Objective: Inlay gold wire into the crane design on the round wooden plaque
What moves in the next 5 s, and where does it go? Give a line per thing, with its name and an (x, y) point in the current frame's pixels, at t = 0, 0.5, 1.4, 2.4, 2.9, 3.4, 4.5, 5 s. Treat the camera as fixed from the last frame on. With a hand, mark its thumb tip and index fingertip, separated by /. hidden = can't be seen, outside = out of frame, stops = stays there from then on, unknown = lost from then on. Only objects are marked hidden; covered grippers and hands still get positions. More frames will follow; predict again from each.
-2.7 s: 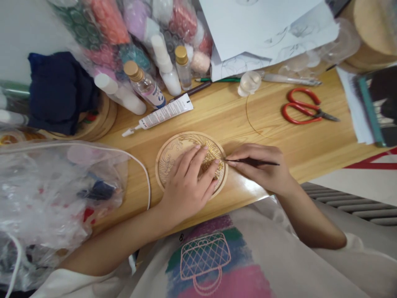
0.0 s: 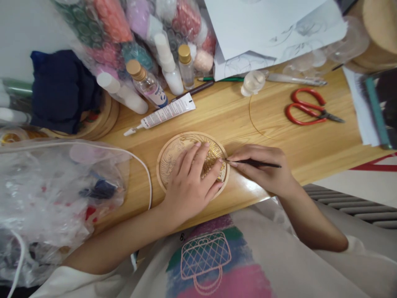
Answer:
black tweezers: (253, 163) (253, 163) (265, 157) (280, 157) (288, 137) (268, 138) (250, 127) (250, 127)
strand of gold wire: (251, 119) (251, 119) (251, 119) (251, 119) (251, 119) (251, 119) (257, 129) (254, 134)
round wooden plaque with crane design: (193, 166) (193, 166) (193, 166) (195, 163) (200, 143) (201, 137) stops
left hand: (219, 179)/(219, 162) (220, 180)/(220, 163) (222, 195)/(226, 185) (191, 183)/(173, 155) (200, 162)/(180, 139) (194, 139)/(180, 117) (181, 133)/(185, 126) (247, 150)/(257, 135)
right hand: (231, 166)/(228, 165) (232, 166)/(228, 164) (233, 160)/(234, 156) (240, 154)/(239, 147) (246, 138)/(242, 140) (248, 138)/(235, 136) (260, 144)/(261, 150) (258, 134)/(256, 137)

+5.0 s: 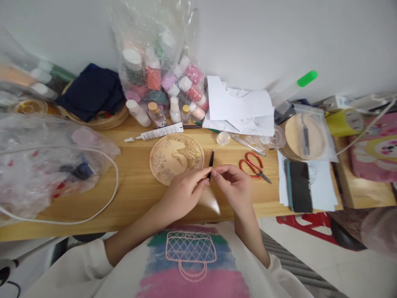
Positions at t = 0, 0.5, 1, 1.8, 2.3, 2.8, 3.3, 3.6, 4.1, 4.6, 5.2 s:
strand of gold wire: (212, 170) (212, 170) (205, 171) (223, 188) (219, 202) (213, 182) (211, 172) (209, 173) (208, 163) (203, 166) (202, 170)
left hand: (205, 179)/(214, 171) (199, 171)/(203, 173) (202, 169)/(199, 173) (206, 192)/(203, 191) (203, 193)/(203, 199) (205, 180)/(203, 186) (206, 172)/(208, 177) (203, 171)/(204, 179) (205, 161)/(200, 166) (199, 164)/(197, 165) (196, 168)/(196, 168)
right hand: (213, 171)/(213, 172) (220, 178)/(212, 175) (210, 174)/(202, 172) (238, 152)/(234, 152) (258, 166)/(256, 149) (222, 186)/(214, 185) (213, 173)/(209, 174) (213, 173)/(210, 176) (211, 167)/(207, 165) (205, 169)/(201, 168) (205, 173)/(200, 172)

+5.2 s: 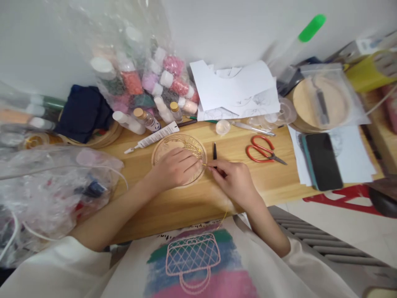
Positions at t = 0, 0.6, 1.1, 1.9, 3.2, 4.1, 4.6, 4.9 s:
strand of gold wire: (206, 166) (207, 165) (205, 160) (203, 158) (206, 157) stops
left hand: (199, 166)/(199, 165) (202, 167)/(200, 168) (196, 160)/(198, 159) (199, 155)/(196, 156) (198, 156)/(201, 155) (200, 153)/(201, 155) (190, 150)/(197, 152) (190, 152)/(198, 154)
right hand: (210, 169)/(205, 169) (209, 167)/(205, 169) (210, 163)/(206, 166) (206, 160)/(202, 161) (208, 161)/(207, 164) stops

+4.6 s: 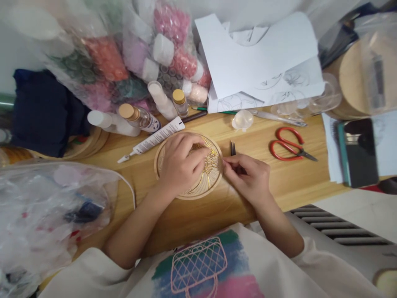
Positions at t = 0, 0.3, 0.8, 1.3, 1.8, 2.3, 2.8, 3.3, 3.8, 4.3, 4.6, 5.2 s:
red-handled scissors: (292, 147) (292, 147) (292, 147) (292, 147) (292, 147) (292, 147) (292, 147) (292, 147) (292, 147) (292, 147) (292, 147) (280, 145)
strand of gold wire: (220, 157) (219, 157) (220, 158) (220, 158) (221, 158) (219, 156) (220, 157) (219, 157) (220, 159) (222, 160) (221, 160) (253, 156)
left hand: (201, 153)/(209, 154) (201, 155)/(211, 156) (203, 155)/(211, 157) (203, 154)/(212, 156) (213, 156)/(214, 159) (215, 155)/(215, 158) (216, 155)/(214, 158) (210, 153)/(213, 155) (210, 153)/(213, 153) (218, 159)/(219, 159) (219, 163)/(217, 164) (227, 142)/(224, 147)
right hand: (223, 163)/(221, 165) (223, 164)/(222, 165) (223, 163)/(221, 165) (222, 164)/(221, 165) (222, 163)/(222, 165) (223, 162)/(221, 162) (221, 162)/(221, 164) (221, 162)/(221, 164) (221, 163)/(222, 165) (221, 163)/(221, 164) (221, 167)/(219, 168) (274, 144)/(273, 143)

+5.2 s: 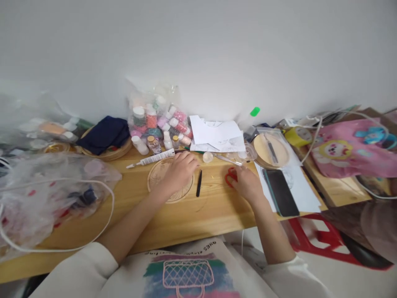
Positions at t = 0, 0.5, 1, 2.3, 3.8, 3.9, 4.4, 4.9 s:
red-handled scissors: (232, 176) (243, 155) (231, 154) (231, 155) (229, 156) (232, 156) (251, 174) (236, 172)
strand of gold wire: (210, 174) (220, 175) (221, 183) (224, 191) (216, 209) (216, 209) hidden hidden
left hand: (197, 165)/(196, 169) (208, 161)/(209, 163) (210, 160)/(211, 163) (211, 161)/(210, 164) (212, 164)/(212, 168) (214, 176)/(213, 181) (223, 204)/(222, 206) (220, 187)/(221, 190)
right hand: (230, 176)/(230, 176) (242, 153)/(243, 157) (230, 150)/(229, 155) (231, 150)/(230, 155) (232, 150)/(226, 157) (234, 149)/(228, 157) (244, 165)/(247, 172) (235, 172)/(234, 174)

